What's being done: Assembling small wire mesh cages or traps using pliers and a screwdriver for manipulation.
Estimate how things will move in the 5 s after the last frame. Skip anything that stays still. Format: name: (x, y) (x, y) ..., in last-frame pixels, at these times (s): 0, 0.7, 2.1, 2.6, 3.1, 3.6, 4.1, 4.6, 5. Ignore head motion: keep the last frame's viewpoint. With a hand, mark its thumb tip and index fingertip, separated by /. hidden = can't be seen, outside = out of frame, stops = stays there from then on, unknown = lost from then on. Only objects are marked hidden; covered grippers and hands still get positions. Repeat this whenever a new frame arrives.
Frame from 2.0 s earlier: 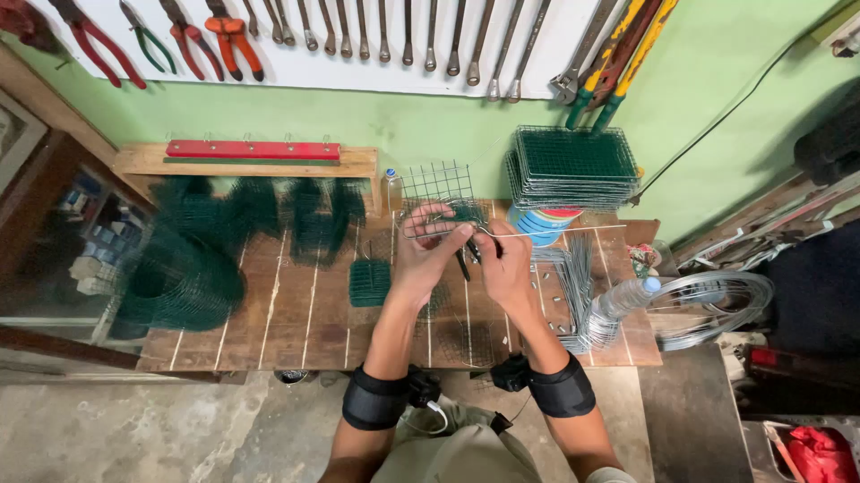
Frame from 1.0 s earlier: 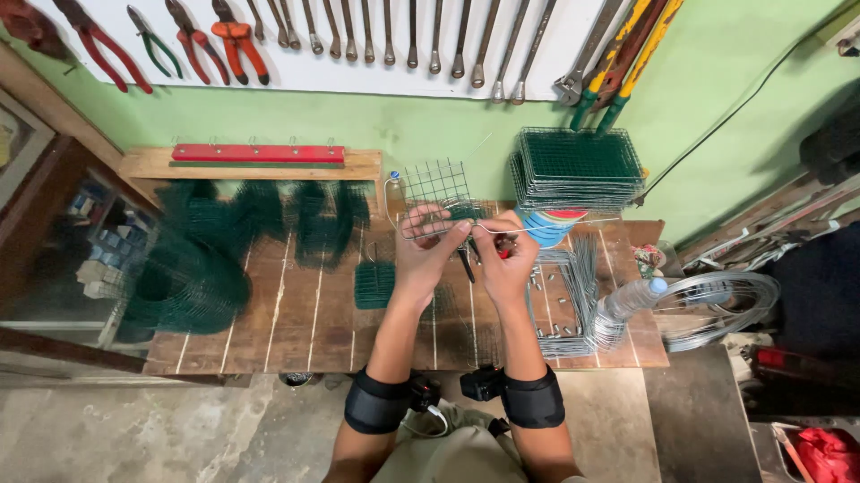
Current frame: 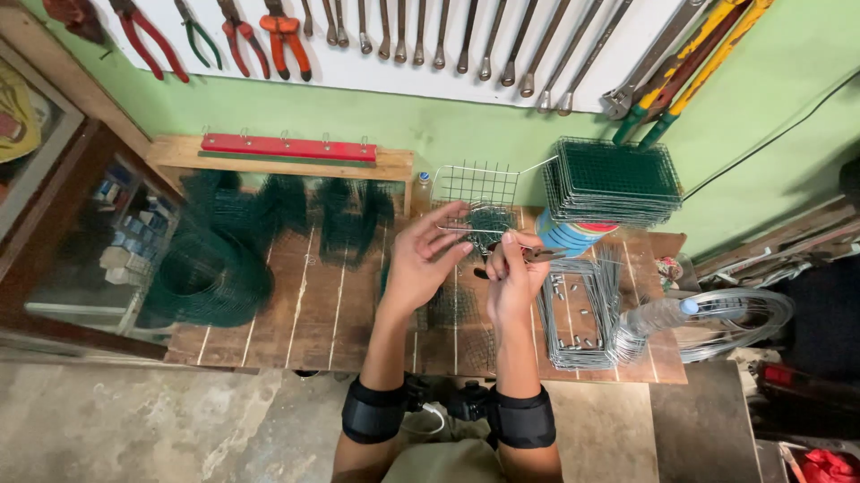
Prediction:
wire mesh panel with bent wire frame: (474, 200) (476, 207) (452, 201) (456, 206) (463, 221) (462, 208) (472, 222) (464, 204) (468, 202)
red-handled pliers: (537, 255) (534, 258) (457, 256) (456, 258) (456, 262) (471, 254) (486, 253) (474, 251) (468, 250)
left hand: (468, 249)/(461, 203) (454, 250)/(448, 213) (438, 245)/(435, 219) (441, 250)/(440, 223) (446, 249)/(449, 231) (450, 252)/(450, 223) (456, 266)/(459, 234) (451, 251)/(450, 220) (451, 247)/(448, 222)
right hand: (509, 236)/(515, 241) (509, 243)/(514, 243) (460, 260)/(458, 252) (454, 255)/(459, 268) (461, 252)/(462, 282) (461, 255)/(460, 249) (466, 268)/(473, 246) (463, 252)/(470, 247) (462, 247)/(457, 228)

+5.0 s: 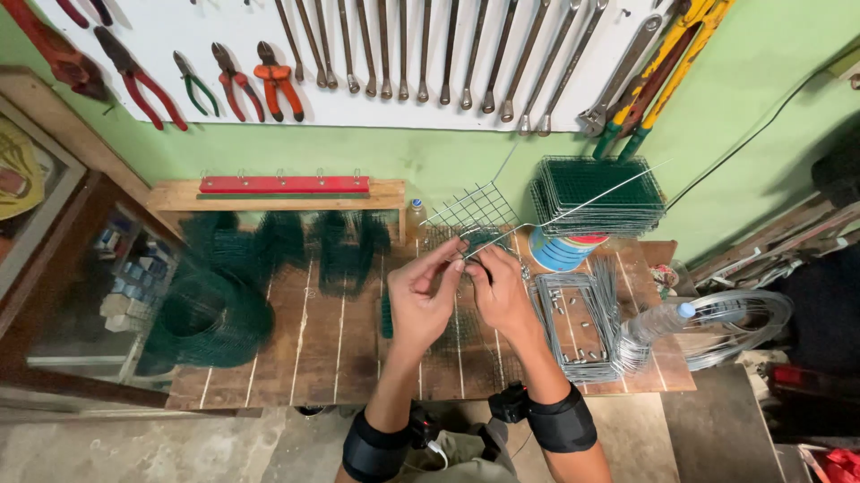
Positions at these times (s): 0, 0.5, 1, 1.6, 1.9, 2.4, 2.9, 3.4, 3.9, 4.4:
wire mesh panel with bent wire frame: (474, 219) (471, 225) (471, 227) (447, 223) (450, 224) (457, 225) (456, 229) (448, 232) (443, 231) (450, 231)
red-handled pliers: (476, 266) (469, 267) (462, 266) (504, 255) (506, 267) (502, 285) (499, 291) (495, 287) (456, 276) (455, 284)
left hand: (458, 263)/(455, 238) (455, 265)/(454, 242) (450, 258)/(449, 240) (421, 254)/(419, 235) (424, 251)/(415, 234) (455, 269)/(447, 229) (452, 264)/(438, 232) (449, 263)/(442, 237) (438, 262)/(434, 234) (449, 265)/(443, 238)
right hand: (469, 262)/(464, 244) (467, 266)/(461, 258) (461, 260)/(457, 262) (486, 248)/(484, 234) (492, 250)/(481, 255) (497, 260)/(484, 262) (494, 269)/(478, 270) (490, 265)/(475, 270) (458, 273)/(446, 282) (470, 269)/(451, 297)

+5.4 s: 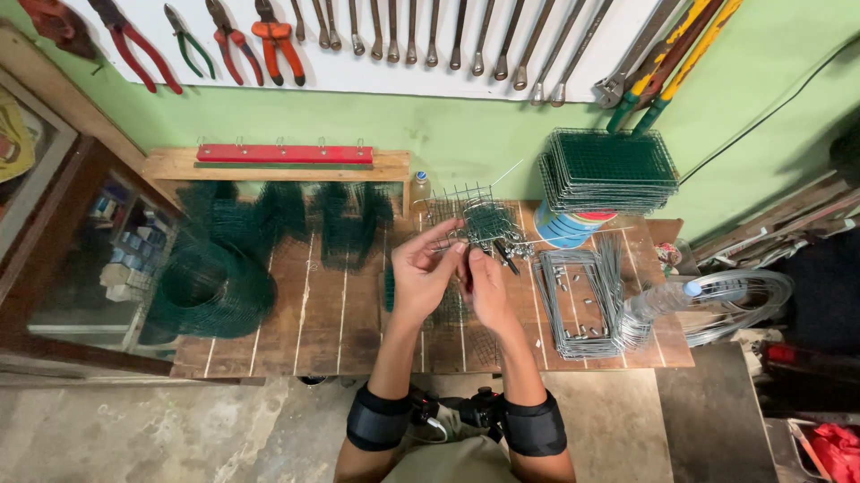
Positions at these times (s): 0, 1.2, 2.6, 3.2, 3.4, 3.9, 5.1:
wire mesh panel with bent wire frame: (460, 217) (464, 225) (456, 219) (457, 222) (454, 228) (456, 243) (471, 232)
red-handled pliers: (465, 264) (463, 265) (481, 249) (475, 253) (477, 256) (477, 260) (471, 266)
left hand: (459, 247)/(457, 220) (452, 245)/(459, 239) (459, 253)/(448, 214) (459, 254)/(449, 221) (456, 257)/(447, 227) (458, 259)/(455, 240) (465, 250)/(460, 239)
right hand: (478, 249)/(466, 277) (473, 243)/(467, 278) (464, 253)/(474, 245) (473, 255)/(467, 266) (470, 255)/(463, 259) (472, 261)/(468, 276) (479, 253)/(465, 276)

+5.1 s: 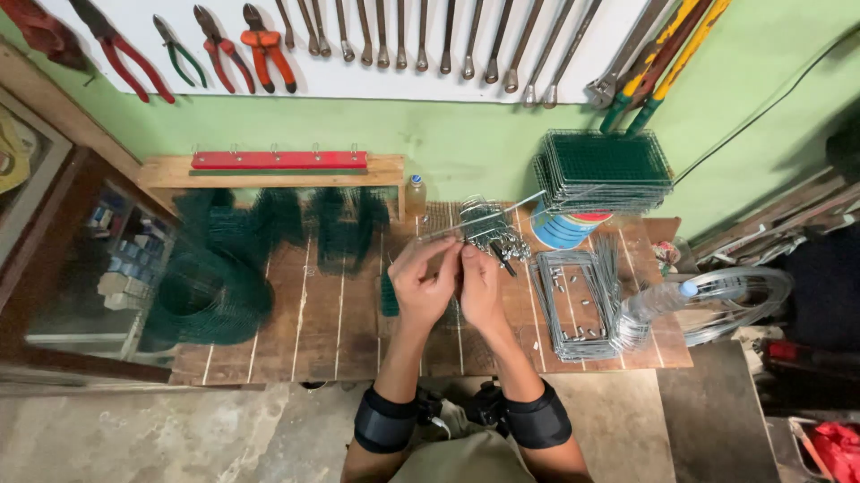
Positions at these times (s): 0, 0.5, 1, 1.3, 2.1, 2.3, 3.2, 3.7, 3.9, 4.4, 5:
wire mesh panel with bent wire frame: (460, 228) (452, 221) (454, 226) (449, 222) (445, 217) (439, 218) (455, 245) (444, 221) (454, 219) (464, 216) (463, 218)
red-handled pliers: (462, 262) (485, 251) (482, 249) (480, 251) (474, 250) (481, 259) (522, 228) (499, 259) (501, 255) (513, 253) (509, 259)
left hand: (454, 246)/(448, 236) (452, 258)/(433, 214) (454, 262)/(445, 224) (454, 262)/(448, 231) (444, 256)/(432, 224) (444, 256)/(425, 222) (448, 254)/(446, 245) (439, 243)/(426, 237) (454, 253)/(442, 233) (458, 257)/(454, 219) (462, 248)/(457, 223)
right hand: (470, 248)/(456, 272) (461, 264)/(471, 237) (462, 266)/(477, 244) (460, 262)/(476, 248) (454, 259)/(465, 241) (459, 267)/(467, 244) (503, 223)/(499, 229) (474, 253)/(466, 252) (480, 243)/(474, 251) (496, 240)/(485, 247) (490, 246)/(484, 246)

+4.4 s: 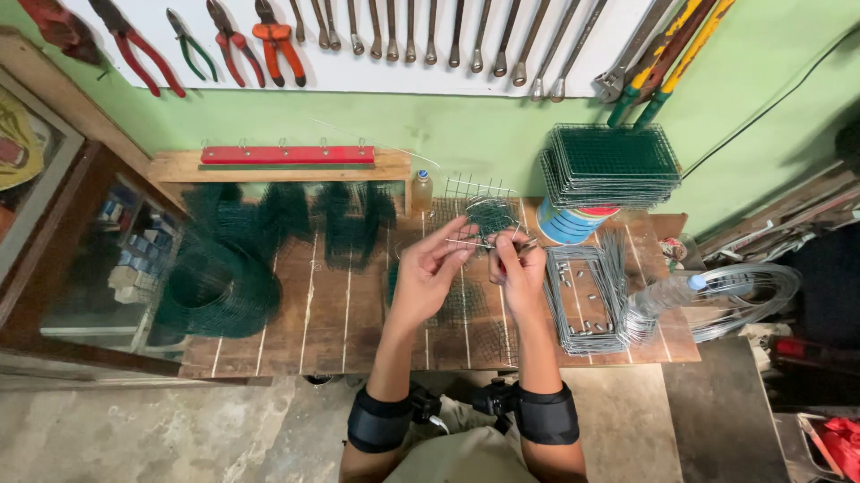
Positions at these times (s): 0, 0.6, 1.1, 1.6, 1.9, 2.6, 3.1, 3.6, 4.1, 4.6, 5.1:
wire mesh panel with bent wire frame: (472, 213) (471, 216) (474, 225) (480, 216) (485, 214) (491, 225) (494, 243) (503, 226) (522, 239) stops
red-handled pliers: (520, 251) (516, 257) (515, 261) (490, 258) (490, 257) (502, 264) (512, 277) (516, 262) (550, 274) (541, 271) (532, 263)
left hand: (465, 254)/(462, 216) (470, 245)/(465, 220) (461, 255)/(465, 230) (474, 248)/(471, 218) (480, 248)/(476, 218) (499, 252)/(499, 232) (504, 260)/(520, 256) (508, 255)/(506, 231) (518, 269)/(517, 239) (522, 265)/(516, 236) (524, 259)/(526, 248)
right hand: (503, 237)/(493, 244) (497, 244)/(492, 244) (503, 245)/(498, 251) (497, 253)/(480, 261) (493, 254)/(479, 262) (512, 256)/(500, 279) (518, 260)/(511, 286) (522, 261)/(512, 264) (529, 280)/(537, 257) (530, 269)/(530, 261) (533, 260)/(525, 264)

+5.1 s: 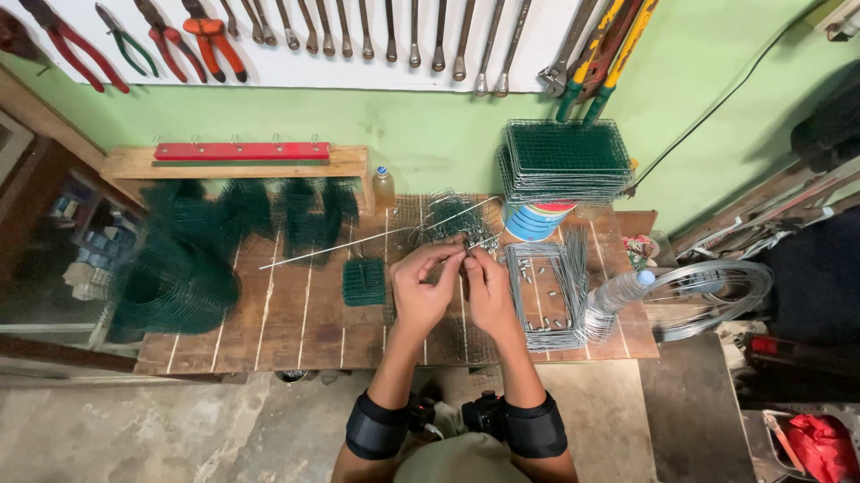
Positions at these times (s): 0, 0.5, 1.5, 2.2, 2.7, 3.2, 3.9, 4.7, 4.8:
wire mesh panel with bent wire frame: (454, 231) (450, 224) (469, 248) (461, 240) (456, 222) (459, 231) (464, 245) (463, 238) (460, 235)
red-handled pliers: (470, 260) (465, 260) (474, 271) (466, 272) (473, 258) (482, 261) (487, 272) (530, 261) (530, 259)
left hand: (457, 256)/(458, 245) (450, 252)/(447, 232) (462, 265)/(462, 258) (457, 259)/(457, 252) (451, 258)/(439, 220) (448, 265)/(442, 227) (452, 275)/(454, 245) (462, 269)/(457, 242) (465, 270)/(457, 240)
right hand: (469, 257)/(465, 261) (463, 259)/(460, 258) (474, 266)/(477, 272) (478, 262)/(464, 285) (464, 265)/(469, 235) (463, 273)/(467, 259) (465, 283)/(483, 270) (503, 262)/(513, 264) (504, 259)/(506, 253)

